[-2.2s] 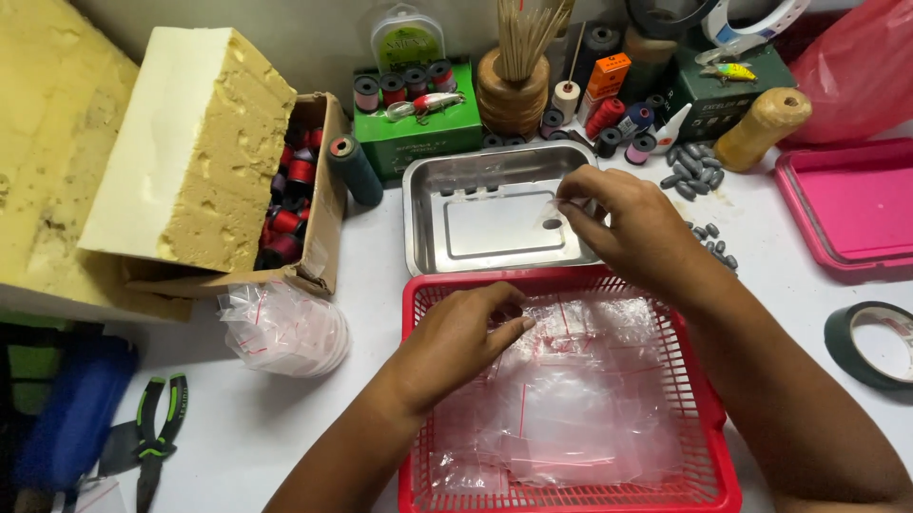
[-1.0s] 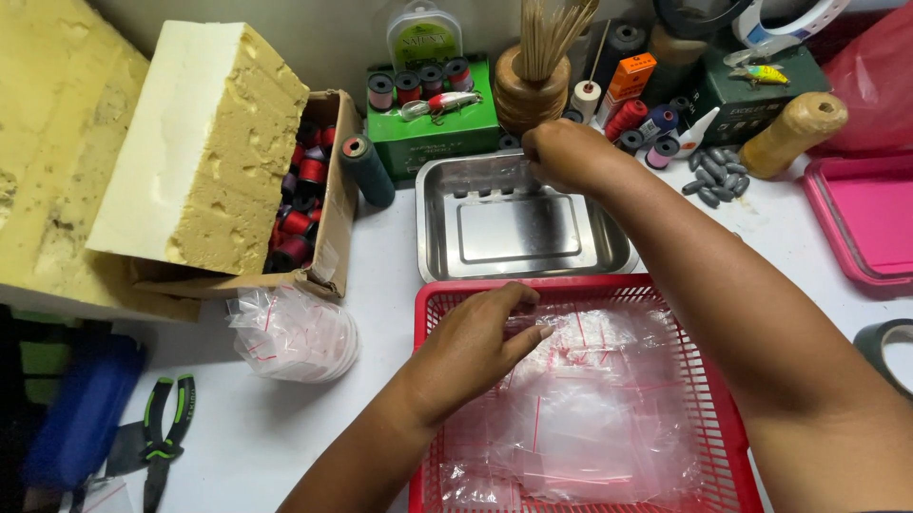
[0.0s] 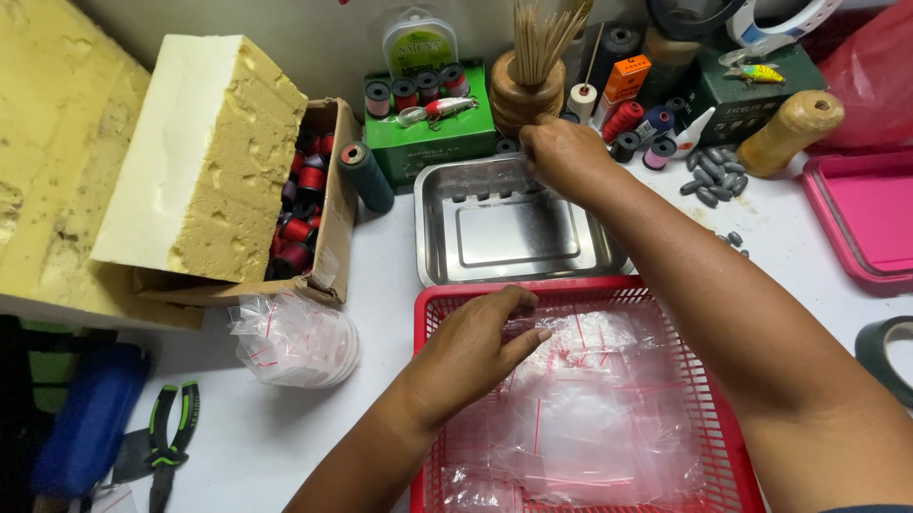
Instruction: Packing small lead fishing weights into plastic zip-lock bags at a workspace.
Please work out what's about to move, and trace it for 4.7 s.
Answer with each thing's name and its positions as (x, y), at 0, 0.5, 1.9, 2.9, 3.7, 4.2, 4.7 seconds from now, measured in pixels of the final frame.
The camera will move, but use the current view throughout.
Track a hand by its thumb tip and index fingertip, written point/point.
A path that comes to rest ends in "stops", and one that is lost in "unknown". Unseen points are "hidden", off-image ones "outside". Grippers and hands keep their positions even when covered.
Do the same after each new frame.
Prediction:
small zip-lock bag with a lead weight: (505, 185) (505, 185) (483, 194) (510, 186) (506, 186) (503, 186) (496, 192)
right hand: (535, 163)/(531, 158) (537, 163)/(531, 156) (494, 196)/(486, 199) (511, 199)/(510, 196) (498, 207)/(495, 208) (507, 181)/(505, 182) (505, 195)/(502, 201)

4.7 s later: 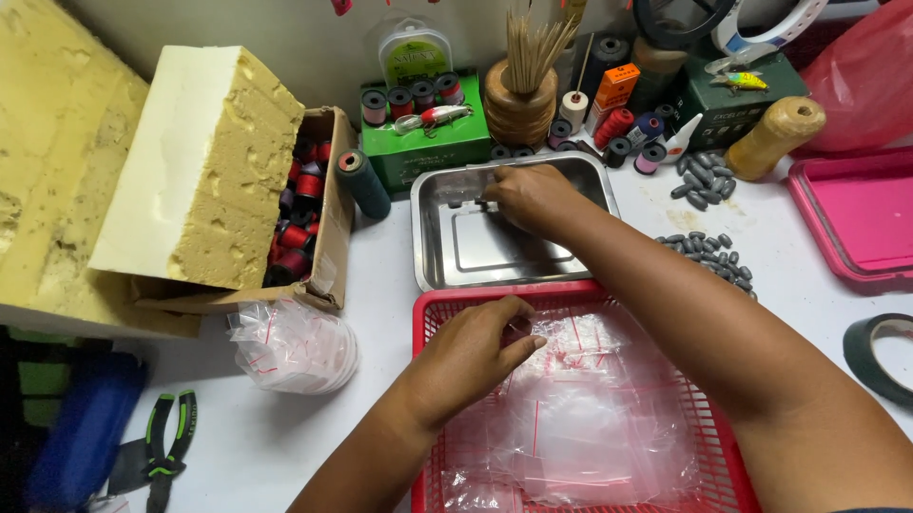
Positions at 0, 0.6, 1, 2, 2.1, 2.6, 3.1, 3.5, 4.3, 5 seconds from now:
small zip-lock bag with a lead weight: (491, 198) (486, 195) (502, 195) (509, 189) stops
right hand: (499, 201)/(497, 207) (497, 193)/(494, 200) (508, 206)/(504, 205) (513, 182)/(504, 169) (514, 171)/(508, 167) (521, 161)/(516, 166) (536, 182)/(532, 186) (532, 196)/(537, 199) (551, 154)/(535, 151) (514, 182)/(508, 185)

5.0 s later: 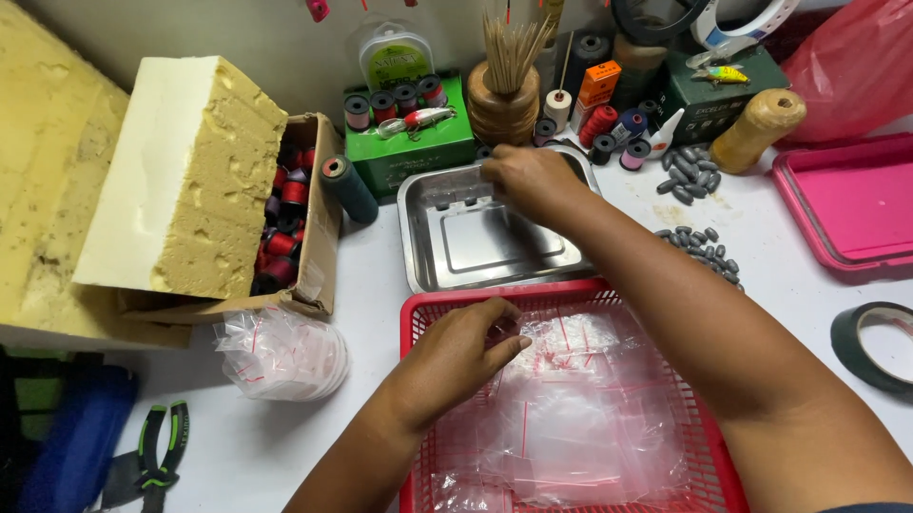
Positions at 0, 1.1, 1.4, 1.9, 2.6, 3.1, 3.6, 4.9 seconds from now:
left hand: (520, 345)/(518, 320) (521, 345)/(520, 320) (520, 344)/(520, 319) (520, 345)/(520, 320) (521, 346)/(521, 321) (525, 347)/(520, 327) (531, 340)/(525, 321) (480, 160)/(489, 165)
right hand: (500, 182)/(494, 185) (499, 159)/(494, 165) (499, 159)/(495, 164) (508, 160)/(507, 154) (482, 216)/(469, 213) (517, 130)/(491, 127) (612, 156)/(588, 150) (668, 149)/(643, 140)

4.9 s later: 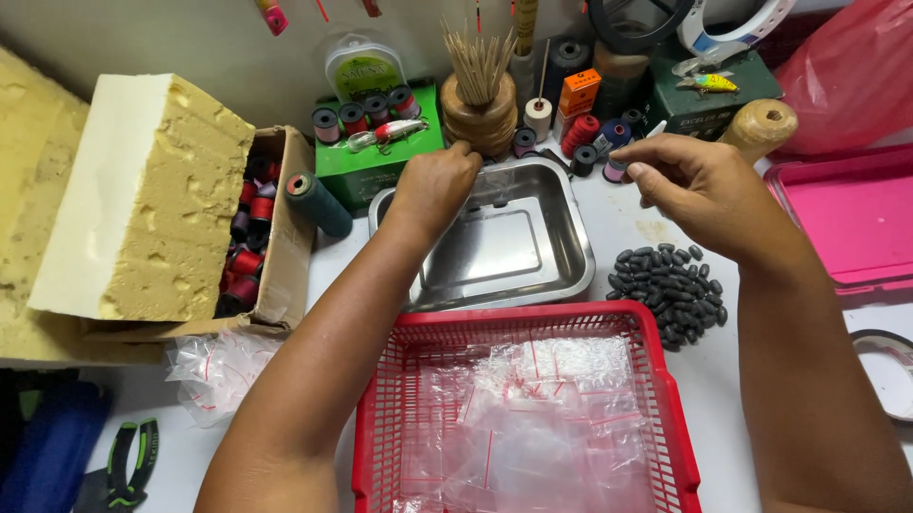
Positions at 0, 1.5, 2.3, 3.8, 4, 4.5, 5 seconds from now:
left hand: (456, 173)/(465, 178) (453, 379)/(474, 386) (465, 379)/(479, 368) (477, 366)/(488, 344) (476, 368)/(486, 341) (468, 405)/(479, 386) (483, 385)/(496, 367)
right hand: (636, 173)/(613, 161) (705, 270)/(678, 223) (535, 376)/(516, 350) (526, 344)/(514, 333) (519, 424)/(514, 414) (548, 420)/(538, 407) (541, 415)/(546, 410)

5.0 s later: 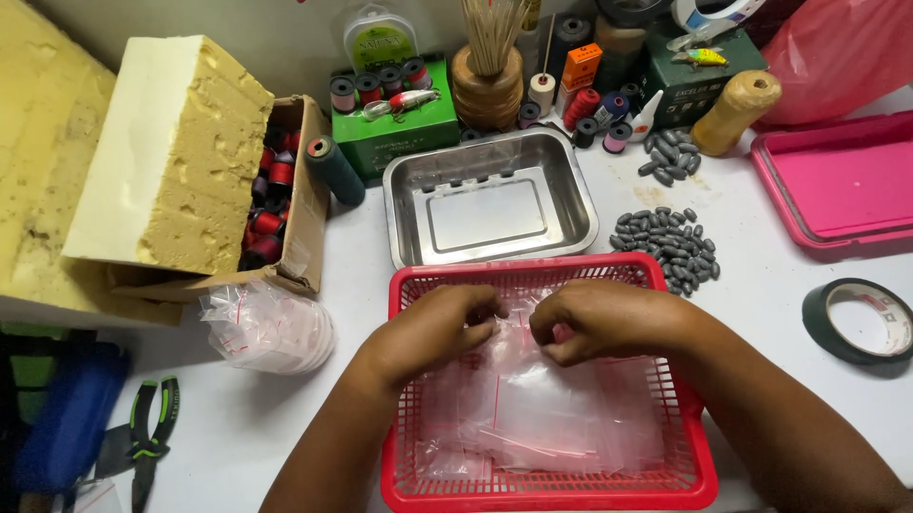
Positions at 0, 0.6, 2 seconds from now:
empty clear zip-lock bag: (514, 325) (506, 314) (515, 287)
left hand: (495, 331)/(506, 317) (500, 287)/(507, 268) (507, 291)/(498, 290)
right hand: (549, 359)/(554, 355) (539, 358)/(543, 339) (529, 282)/(526, 278)

